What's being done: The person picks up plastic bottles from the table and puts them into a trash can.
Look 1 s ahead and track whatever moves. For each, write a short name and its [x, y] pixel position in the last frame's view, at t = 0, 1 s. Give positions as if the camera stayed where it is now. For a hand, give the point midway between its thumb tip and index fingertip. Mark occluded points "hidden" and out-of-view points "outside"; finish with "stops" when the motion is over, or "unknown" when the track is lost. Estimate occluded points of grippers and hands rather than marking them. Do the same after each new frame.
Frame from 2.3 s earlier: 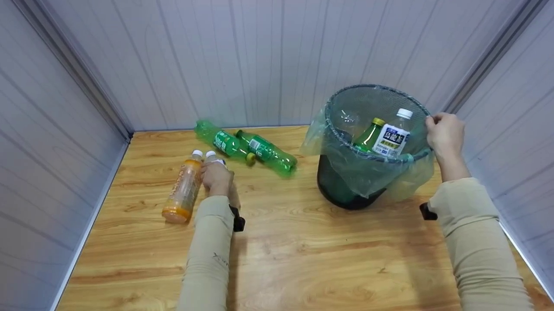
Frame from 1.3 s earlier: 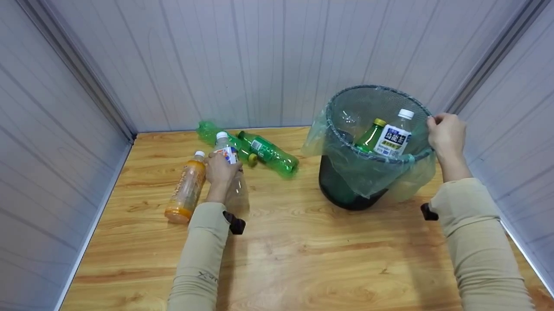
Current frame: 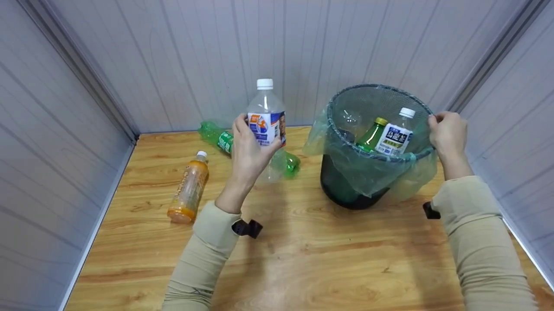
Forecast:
clear bottle with blue, white and orange label: [267, 128] [335, 81]
left hand: [260, 124] [326, 77]

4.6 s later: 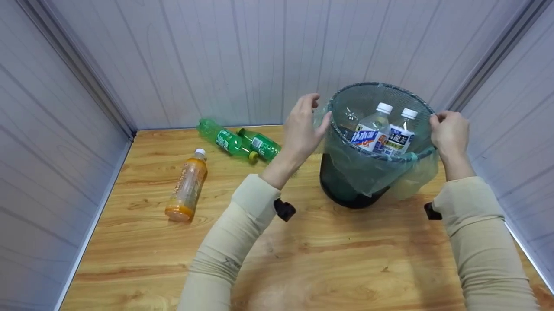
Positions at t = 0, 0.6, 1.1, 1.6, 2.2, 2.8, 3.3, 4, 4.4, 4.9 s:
bottle with orange label: [188, 186] [188, 186] [188, 186] [188, 186] [188, 182] [191, 183] [193, 181] [209, 167] [227, 159] [251, 152]

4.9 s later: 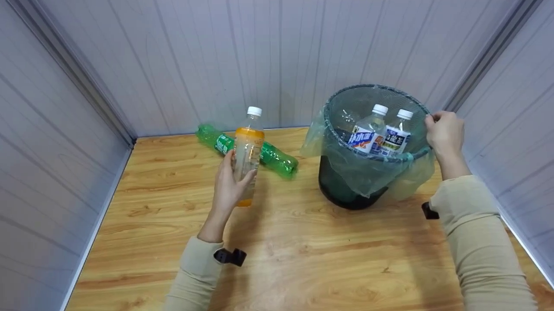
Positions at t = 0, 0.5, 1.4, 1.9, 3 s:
bottle with orange label: [248, 155] [271, 145] [321, 98] [348, 76] [360, 91]
left hand: [240, 158] [264, 148] [313, 106] [341, 83] [355, 97]

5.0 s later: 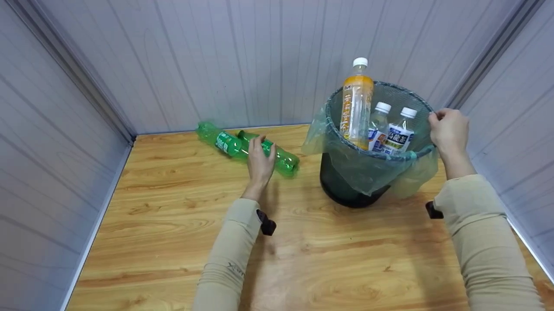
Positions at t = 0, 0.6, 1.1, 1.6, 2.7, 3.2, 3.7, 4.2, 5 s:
green bottle with yellow cap: [226, 143] [226, 143] [226, 142] [226, 143] [233, 159] [232, 165] [231, 164] [231, 170] [251, 161]
left hand: [268, 138] [251, 152] [252, 155] [253, 155] [266, 167] [247, 162] [245, 162] [246, 165] [262, 157]

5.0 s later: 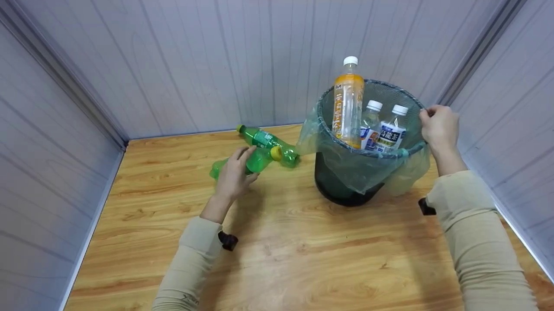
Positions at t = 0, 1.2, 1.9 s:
green bottle with yellow cap: [244, 163] [283, 118] [344, 70]
left hand: [255, 158] [280, 103] [335, 51]

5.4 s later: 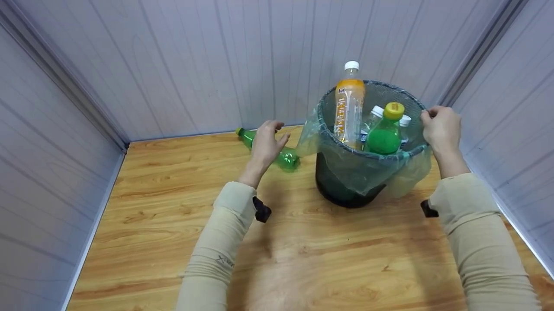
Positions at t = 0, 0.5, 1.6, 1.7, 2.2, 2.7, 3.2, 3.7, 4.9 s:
green bottle with yellow cap: [274, 151] [274, 151] [268, 148] [268, 148] [267, 148] [267, 157] [267, 172] [264, 184] [264, 188]

